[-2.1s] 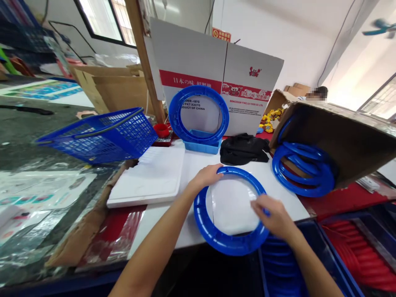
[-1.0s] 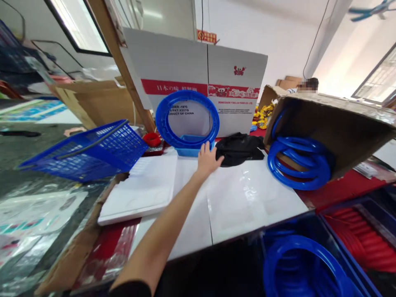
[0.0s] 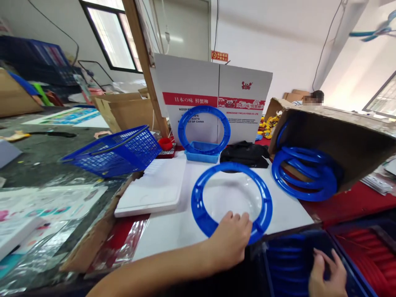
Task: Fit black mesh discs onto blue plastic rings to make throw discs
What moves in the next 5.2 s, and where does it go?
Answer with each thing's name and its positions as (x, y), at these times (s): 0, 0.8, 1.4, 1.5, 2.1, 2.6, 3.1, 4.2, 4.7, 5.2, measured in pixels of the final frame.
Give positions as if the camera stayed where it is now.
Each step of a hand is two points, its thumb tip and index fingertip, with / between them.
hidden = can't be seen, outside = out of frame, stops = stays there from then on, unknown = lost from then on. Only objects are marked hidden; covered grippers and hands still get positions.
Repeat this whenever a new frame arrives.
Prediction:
blue plastic ring: (231, 202) (229, 207) (226, 218) (226, 216) (226, 215) (230, 211) (227, 205) (228, 205) (219, 199) (225, 209)
black mesh disc with white logo: hidden hidden hidden hidden (249, 164) (248, 165) (236, 195) (235, 204) (224, 200) (223, 203)
left hand: (244, 239)/(249, 228) (212, 183)/(220, 176) (217, 187)/(217, 170) (218, 188)/(217, 173) (220, 189)/(221, 175) (209, 187)/(219, 177) (239, 194)/(239, 183) (237, 221)/(244, 203) (236, 213)/(233, 191) (235, 211)/(229, 188)
right hand: (313, 244)/(323, 236) (237, 176)/(235, 170) (233, 183)/(229, 173) (233, 183)/(230, 173) (249, 168)/(246, 166) (259, 158)/(257, 158) (240, 169)/(241, 174) (238, 178)/(236, 172) (241, 176)/(243, 173) (244, 191)/(240, 175)

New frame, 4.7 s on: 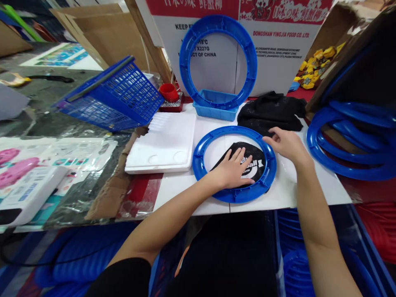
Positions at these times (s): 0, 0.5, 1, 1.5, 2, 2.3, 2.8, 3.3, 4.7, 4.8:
blue plastic ring: (235, 163) (241, 174) stops
left hand: (254, 181)/(252, 156) (254, 179)/(248, 153) (238, 144)/(237, 141) (238, 146)/(239, 146) (238, 138)/(236, 139) (237, 136)/(241, 138) (234, 137)/(241, 136) (233, 139)/(241, 138) (229, 141)/(241, 138) (228, 141)/(241, 138)
right hand: (264, 140)/(267, 136) (266, 158)/(263, 138) (252, 150)/(246, 148) (244, 143)/(243, 146) (249, 146)/(244, 148) (249, 139)/(244, 140) (249, 136)/(243, 137) (250, 137)/(244, 138) (252, 139)/(243, 139) (252, 141)/(244, 141)

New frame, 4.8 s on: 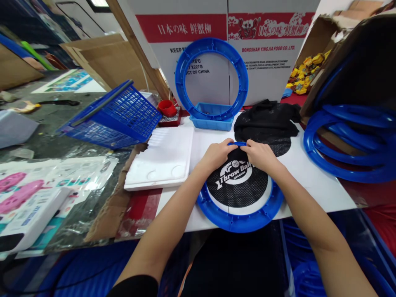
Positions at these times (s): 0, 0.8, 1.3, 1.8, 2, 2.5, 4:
blue plastic ring: (240, 186) (240, 186) (240, 184) (241, 187) (240, 185) (241, 186) (248, 217)
black mesh disc with white logo: (238, 177) (238, 177) (238, 175) (238, 178) (238, 177) (238, 182) (244, 212)
left hand: (226, 151)/(238, 147) (228, 151)/(237, 148) (246, 201)/(243, 192) (240, 201)/(246, 198) (245, 206)/(250, 198) (239, 217)/(242, 219) (234, 190)/(232, 183)
right hand: (249, 150)/(241, 150) (249, 148)/(239, 147) (248, 148)/(241, 147) (246, 198)/(240, 192) (253, 198)/(242, 194) (257, 210)/(252, 213) (247, 221)/(236, 220)

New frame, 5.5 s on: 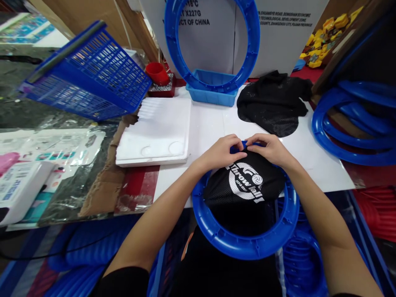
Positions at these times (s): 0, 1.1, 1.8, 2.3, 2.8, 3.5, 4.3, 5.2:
blue plastic ring: (245, 199) (245, 199) (257, 172) (242, 175) (242, 180) (242, 186) stops
black mesh disc with white logo: (244, 180) (245, 179) (254, 167) (242, 176) (242, 179) (242, 177) stops
left hand: (246, 153)/(242, 152) (243, 151)/(245, 151) (229, 153)/(222, 155) (252, 170)/(251, 170) (245, 154)/(243, 153) (243, 136)/(245, 137) (243, 135)/(245, 134) (242, 135)/(244, 133)
right hand: (248, 147)/(246, 145) (254, 148)/(246, 150) (282, 163)/(285, 161) (268, 159)/(267, 159) (250, 152)/(248, 151) (250, 140)/(253, 144) (250, 136)/(251, 140) (250, 136)/(251, 140)

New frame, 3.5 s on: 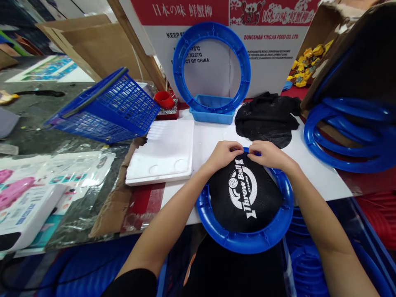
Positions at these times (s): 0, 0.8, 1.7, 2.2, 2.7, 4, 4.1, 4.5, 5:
blue plastic ring: (244, 199) (245, 198) (245, 197) (250, 190) (251, 192) (247, 198) stops
black mesh disc with white logo: (244, 190) (245, 189) (244, 189) (250, 184) (250, 184) (243, 189) stops
left hand: (243, 151)/(244, 152) (242, 150)/(244, 149) (242, 149)/(243, 148) (241, 169)/(239, 160) (233, 157)/(230, 156) (232, 153)/(230, 152) (233, 153)/(230, 152) (234, 153)/(231, 152) (232, 154)/(230, 156)
right hand: (249, 154)/(252, 157) (248, 151)/(250, 154) (248, 151)/(250, 154) (259, 151)/(255, 150) (251, 154)/(253, 153) (254, 152)/(255, 154) stops

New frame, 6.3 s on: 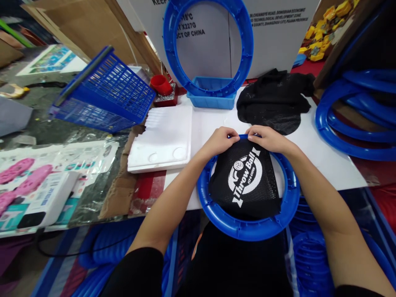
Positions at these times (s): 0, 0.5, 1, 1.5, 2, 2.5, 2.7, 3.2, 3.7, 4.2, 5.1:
blue plastic ring: (249, 187) (249, 187) (247, 179) (256, 173) (251, 180) (247, 178) (247, 177) (247, 177) (247, 176) (248, 177) (250, 180)
black mesh disc with white logo: (245, 177) (245, 177) (243, 172) (253, 170) (248, 174) (245, 169) stops
left hand: (239, 138)/(239, 141) (239, 138)/(240, 140) (237, 139)/(240, 139) (234, 146)/(229, 147) (238, 140)/(240, 142) (237, 134)/(238, 136) (236, 133)/(237, 136) (233, 134)/(237, 136) (237, 137)/(240, 135) (235, 140)/(243, 137) (243, 134)/(244, 135)
right hand: (249, 138)/(249, 141) (249, 138)/(249, 142) (254, 135)/(255, 136) (261, 153)/(264, 147) (266, 149)/(266, 147) (268, 138)/(266, 140) (266, 136)/(266, 140) (267, 136)/(264, 141) (272, 142)/(273, 145) (274, 141)/(273, 145) (256, 134)/(254, 137)

